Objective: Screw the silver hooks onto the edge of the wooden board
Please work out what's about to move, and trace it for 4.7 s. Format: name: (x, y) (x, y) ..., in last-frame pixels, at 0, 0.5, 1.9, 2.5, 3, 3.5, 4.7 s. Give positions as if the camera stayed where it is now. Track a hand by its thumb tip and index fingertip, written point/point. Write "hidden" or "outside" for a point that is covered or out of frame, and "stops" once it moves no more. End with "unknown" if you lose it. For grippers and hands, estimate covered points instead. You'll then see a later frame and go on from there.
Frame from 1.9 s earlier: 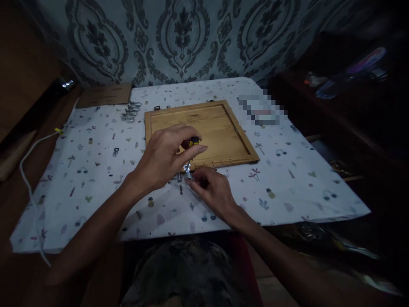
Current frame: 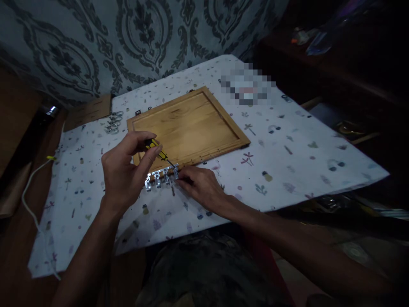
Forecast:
yellow and black screwdriver: (162, 154) (163, 154) (169, 161) (172, 164) (174, 165) (175, 164) hidden
left hand: (161, 146)/(157, 139) (163, 148)/(162, 142) (162, 115)/(163, 132) (167, 122)/(167, 136) (169, 123)/(168, 137) (170, 124)/(169, 136) (179, 122)/(178, 129)

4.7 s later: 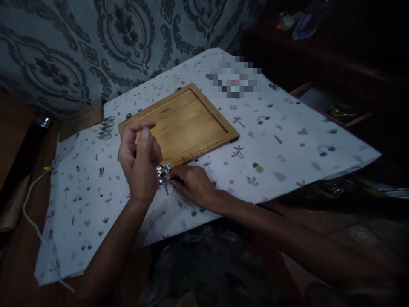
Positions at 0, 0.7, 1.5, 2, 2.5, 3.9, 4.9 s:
yellow and black screwdriver: hidden (146, 163) hidden hidden hidden (131, 169) hidden
left hand: (153, 124)/(155, 130) (131, 116)/(134, 128) (116, 135)/(121, 141) (119, 137)/(127, 141) (126, 137)/(133, 142) (123, 124)/(133, 136) (132, 137)/(139, 143)
right hand: (169, 179)/(169, 180) (169, 179)/(169, 179) (159, 186)/(161, 182) stops

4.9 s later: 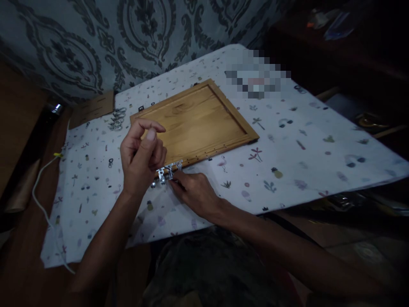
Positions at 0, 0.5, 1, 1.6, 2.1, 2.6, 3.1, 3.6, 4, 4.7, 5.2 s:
yellow and black screwdriver: hidden hidden hidden hidden (114, 176) (99, 183) (89, 194) hidden hidden hidden hidden
left hand: (160, 127)/(164, 135) (148, 118)/(159, 130) (173, 123)/(173, 135) (149, 126)/(155, 136) (109, 151)/(121, 156) (89, 161)/(106, 166) (79, 169)/(100, 173) (96, 152)/(118, 160) (139, 142)/(152, 151) (146, 142)/(157, 150) (164, 140)/(171, 144)
right hand: (171, 180)/(171, 179) (171, 180)/(171, 179) (171, 180)/(171, 179) (172, 181)/(171, 179) (172, 181)/(171, 181) (178, 173)/(177, 170) (168, 180)/(175, 177) (171, 178)/(175, 180) stops

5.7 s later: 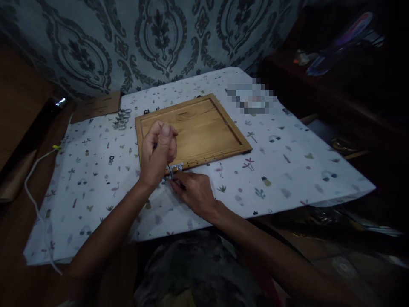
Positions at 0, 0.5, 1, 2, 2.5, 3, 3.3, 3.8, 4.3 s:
yellow and black screwdriver: hidden hidden (163, 153) (160, 157) (121, 166) (110, 168) (137, 162) (121, 159) hidden
left hand: (171, 120)/(173, 137) (187, 123)/(183, 136) (183, 123)/(180, 134) (156, 114)/(157, 134) (112, 132)/(124, 149) (100, 135)/(113, 151) (133, 129)/(143, 146) (106, 135)/(110, 144) (146, 158)/(152, 158)
right hand: (170, 180)/(172, 181) (170, 180)/(171, 180) (170, 180)/(173, 181) (170, 179)/(172, 180) (179, 174)/(183, 175) (179, 174)/(182, 180) (180, 176)/(181, 179) (181, 171)/(181, 176) (182, 169)/(184, 177)

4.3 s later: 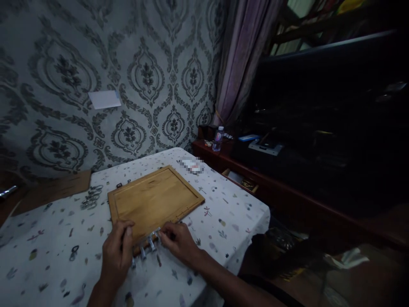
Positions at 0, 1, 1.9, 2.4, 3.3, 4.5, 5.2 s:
silver hook: hidden hidden (86, 205) (85, 208) (145, 222) (172, 250) (167, 229)
left hand: (129, 229)/(135, 227) (152, 239)/(147, 215) (78, 211)/(84, 209) (85, 209)/(80, 206) (136, 226)/(138, 233) (159, 244)/(157, 243) (162, 233)/(163, 226)

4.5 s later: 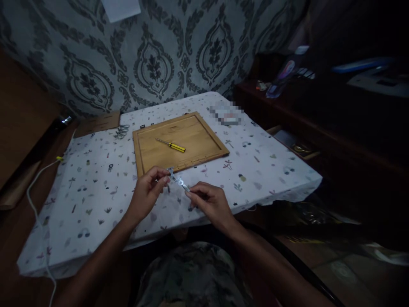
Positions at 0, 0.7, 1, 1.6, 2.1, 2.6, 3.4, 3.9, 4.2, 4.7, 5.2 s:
silver hook: (181, 183) (181, 168) stops
left hand: (170, 176)/(169, 175) (177, 171)/(179, 165) (176, 173)/(178, 167) (177, 175)/(179, 171) (178, 176)/(179, 170) (180, 176)/(179, 170) stops
right hand: (184, 192)/(187, 198) (181, 174)/(181, 178) (180, 174)/(180, 177) (181, 173)/(182, 182) (184, 171)/(186, 183) (184, 176)/(182, 179) (182, 175)/(182, 178) stops

